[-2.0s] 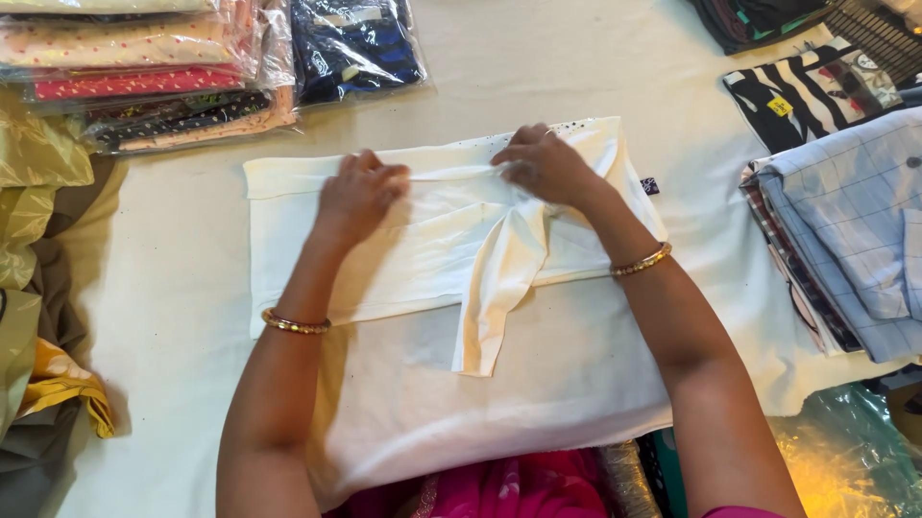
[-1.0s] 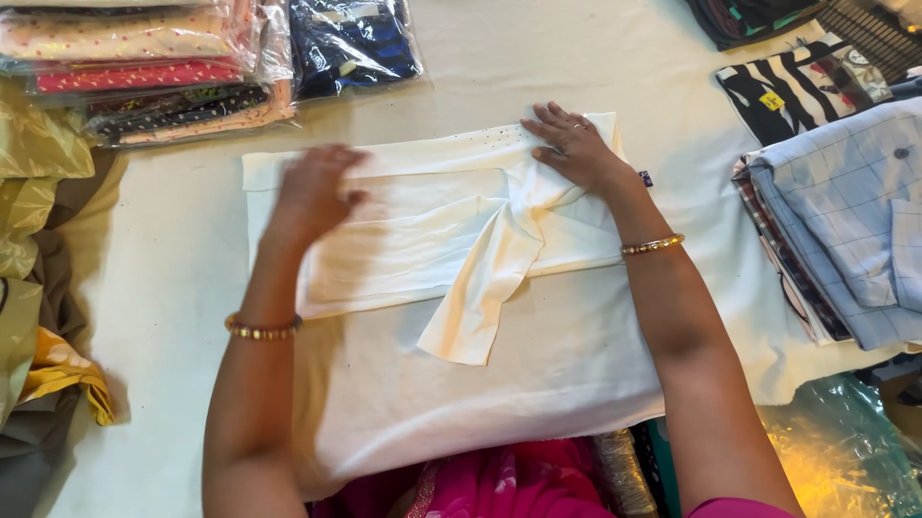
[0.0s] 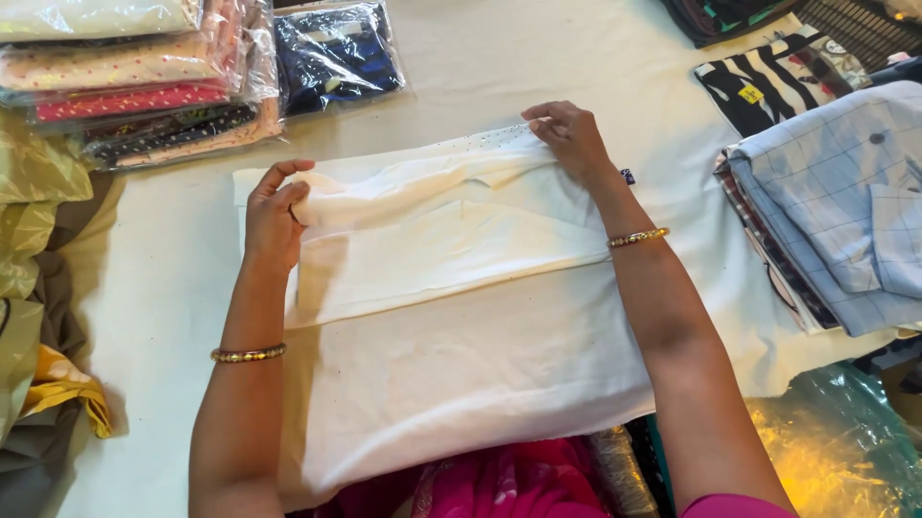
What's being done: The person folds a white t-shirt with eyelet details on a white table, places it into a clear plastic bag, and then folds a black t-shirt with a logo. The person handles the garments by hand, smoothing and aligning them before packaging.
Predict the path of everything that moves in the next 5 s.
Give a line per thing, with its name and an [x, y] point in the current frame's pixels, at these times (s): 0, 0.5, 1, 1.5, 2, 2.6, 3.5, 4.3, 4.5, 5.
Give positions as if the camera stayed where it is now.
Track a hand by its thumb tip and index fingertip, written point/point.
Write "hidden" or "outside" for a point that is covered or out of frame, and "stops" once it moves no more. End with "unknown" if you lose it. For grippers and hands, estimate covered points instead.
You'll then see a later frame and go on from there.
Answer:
left hand: [304, 184]/[306, 163] [319, 198]/[333, 176] [380, 151]/[387, 123] [299, 125]/[295, 152] [298, 129]/[292, 142] [286, 144]/[287, 142] [289, 190]/[271, 151] [337, 201]/[317, 163] [323, 199]/[299, 163] [379, 214]/[366, 174]
right hand: [529, 127]/[527, 118] [527, 190]/[514, 148] [489, 233]/[446, 169] [568, 142]/[560, 138] [562, 135]/[554, 130] [560, 118]/[557, 115] [552, 121]/[556, 107] [538, 140]/[553, 102] [537, 139]/[552, 100] [470, 202]/[464, 159]

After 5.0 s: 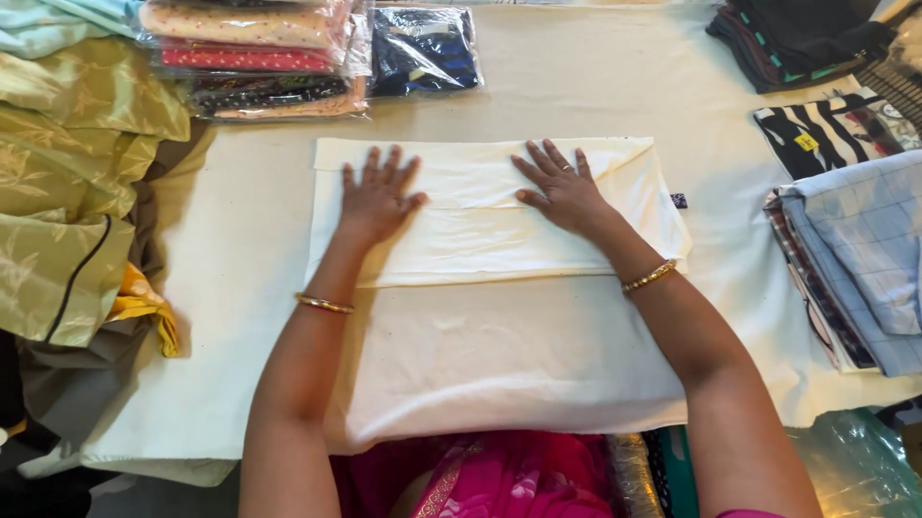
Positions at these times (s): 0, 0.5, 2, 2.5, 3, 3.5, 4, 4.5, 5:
white t-shirt with studded neckline: [490, 211] [481, 208] [466, 213] [477, 214] [475, 213] [474, 213] [486, 215] [489, 217] [520, 209]
left hand: [428, 197]/[419, 160] [295, 223]/[288, 197] [322, 230]/[325, 210] [327, 199]/[341, 189] [318, 206]/[339, 186] [319, 207]/[336, 190] [316, 197]/[289, 183] [333, 251]/[298, 231] [413, 244]/[399, 237]
right hand: [515, 195]/[513, 156] [445, 194]/[435, 178] [356, 169]/[350, 152] [368, 168]/[368, 160] [371, 151]/[372, 143] [350, 206]/[355, 185] [363, 172]/[352, 157] [350, 170]/[331, 170] [432, 149]/[414, 144]

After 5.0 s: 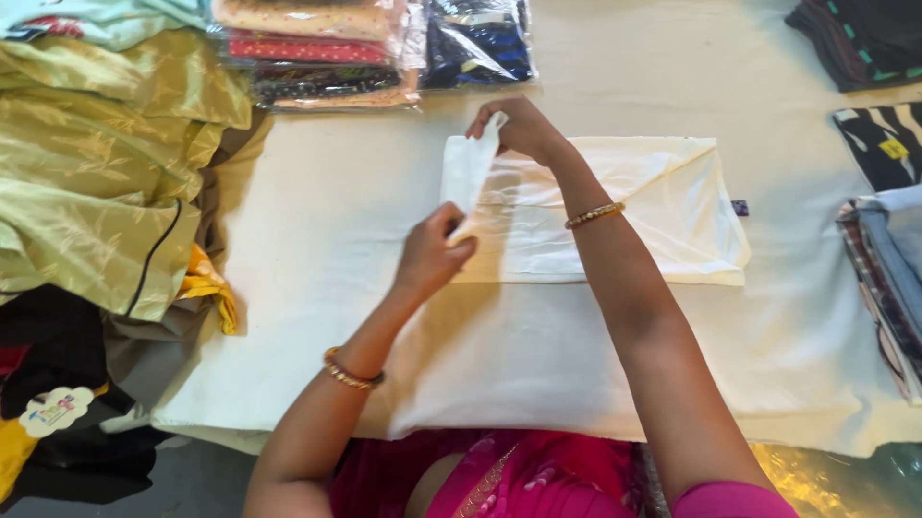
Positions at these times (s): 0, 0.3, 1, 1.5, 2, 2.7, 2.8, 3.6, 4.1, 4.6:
white t-shirt with studded neckline: [583, 209] [590, 207] [590, 202] [621, 188] [642, 173] [629, 173] [629, 168] [681, 111] [615, 109] [554, 209]
left hand: [474, 237]/[460, 230] [534, 239]/[527, 226] [556, 248]/[563, 220] [692, 232]/[696, 199] [671, 214]/[675, 194] [638, 134]/[644, 110] [652, 129]/[661, 104] [615, 59]/[605, 28] [530, 71]/[513, 43] [482, 230]/[481, 227]
right hand: [496, 144]/[479, 138] [549, 147]/[534, 140] [537, 146]/[536, 125] [673, 133]/[679, 111] [715, 142]/[724, 116] [690, 223]/[710, 180] [695, 223]/[721, 182] [779, 162]/[794, 147] [738, 86]/[754, 49] [627, 264]/[619, 242]

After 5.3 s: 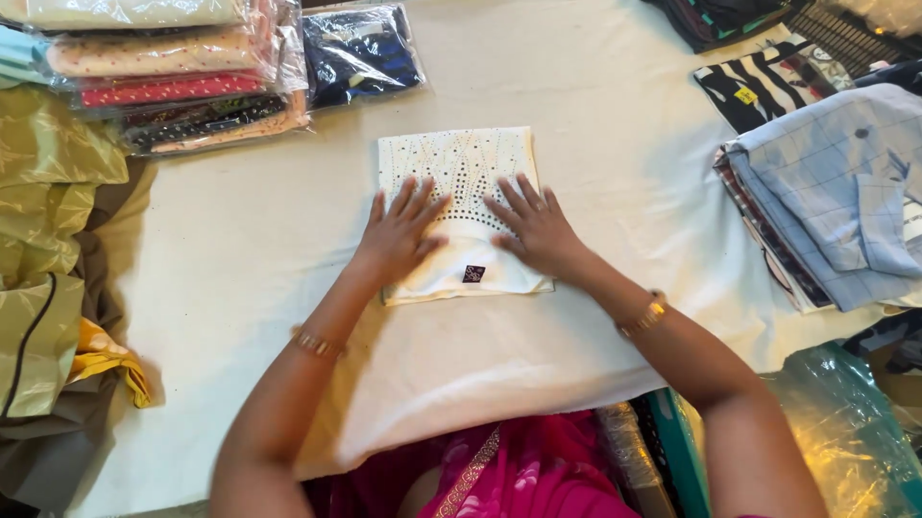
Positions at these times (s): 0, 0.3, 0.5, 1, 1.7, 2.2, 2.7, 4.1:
white t-shirt with studded neckline: [462, 214] [468, 222] [468, 222] [465, 219] [510, 151] [500, 3] [504, 16] outside
left hand: [445, 238]/[444, 194] [409, 365]/[416, 306] [366, 267]/[365, 239] [408, 244]/[405, 239] [405, 151]/[407, 109] [445, 41]/[426, 6] [452, 85]/[450, 44] [487, 246]/[497, 206]
right hand: [495, 239]/[487, 197] [544, 354]/[532, 301] [553, 261]/[553, 226] [530, 241]/[534, 205] [597, 152]/[577, 108] [562, 36]/[562, 13] [560, 65]/[562, 43] [560, 196]/[554, 156]

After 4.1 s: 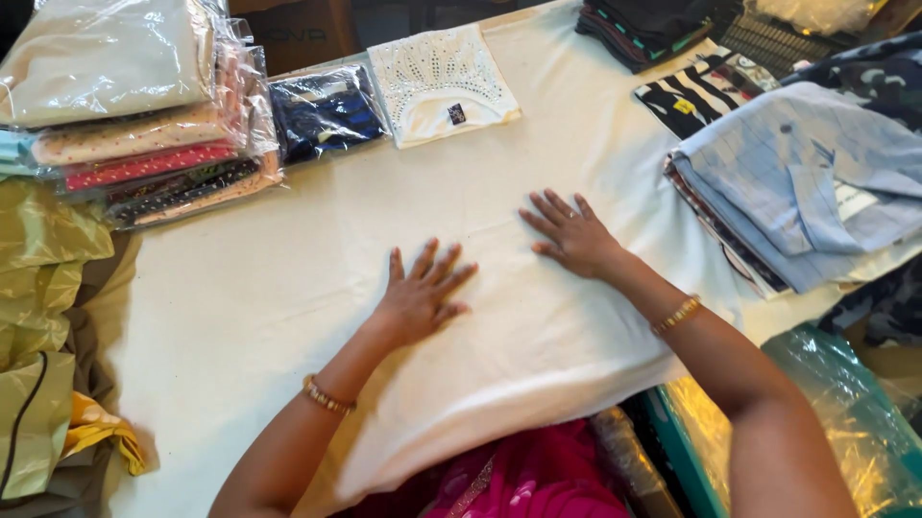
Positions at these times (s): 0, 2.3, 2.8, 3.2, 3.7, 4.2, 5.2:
white t-shirt with studded neckline: [439, 85] [439, 85] [439, 85] [439, 85] [439, 85] [439, 85] [465, 89]
clear plastic bag: hidden [775, 426] [726, 392] [669, 353] [550, 270] [444, 285] [427, 315]
left hand: [466, 306]/[472, 265] [515, 453]/[553, 443] [519, 459]/[556, 443] [497, 451]/[532, 392] [381, 293]/[401, 271] [388, 305]/[366, 259] [462, 315]/[477, 265]
right hand: [533, 247]/[524, 209] [817, 395]/[894, 412] unknown

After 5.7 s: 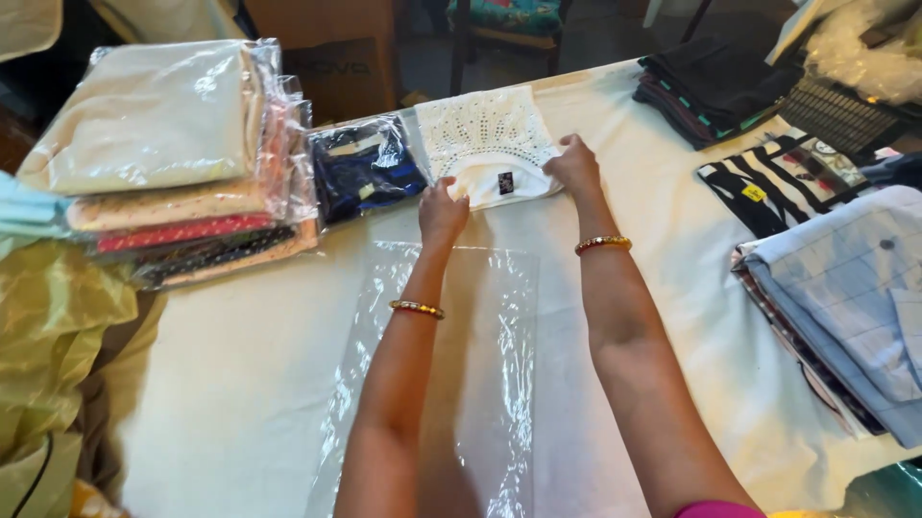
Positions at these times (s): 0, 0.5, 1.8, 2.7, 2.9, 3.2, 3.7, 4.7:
white t-shirt with studded neckline: [487, 147] [485, 149] [547, 224] [481, 332] [491, 324] [491, 321] [501, 289] [607, 332]
clear plastic bag: [439, 388] [439, 388] [454, 393] [505, 345] [505, 345] [505, 345] [494, 341] [470, 330]
left hand: [466, 197]/[454, 181] [467, 186]/[441, 176] [457, 397]/[474, 336] [431, 328]/[386, 271] [446, 349]/[437, 301] [468, 337]/[457, 293] [505, 364]/[503, 337] [542, 330]/[553, 327]
right hand: [545, 169]/[565, 141] [537, 167]/[531, 146] [565, 189]/[571, 165] [526, 312]/[522, 278] [556, 293]/[542, 267] [539, 310]/[517, 281] [529, 301]/[515, 265] [607, 345]/[609, 307]

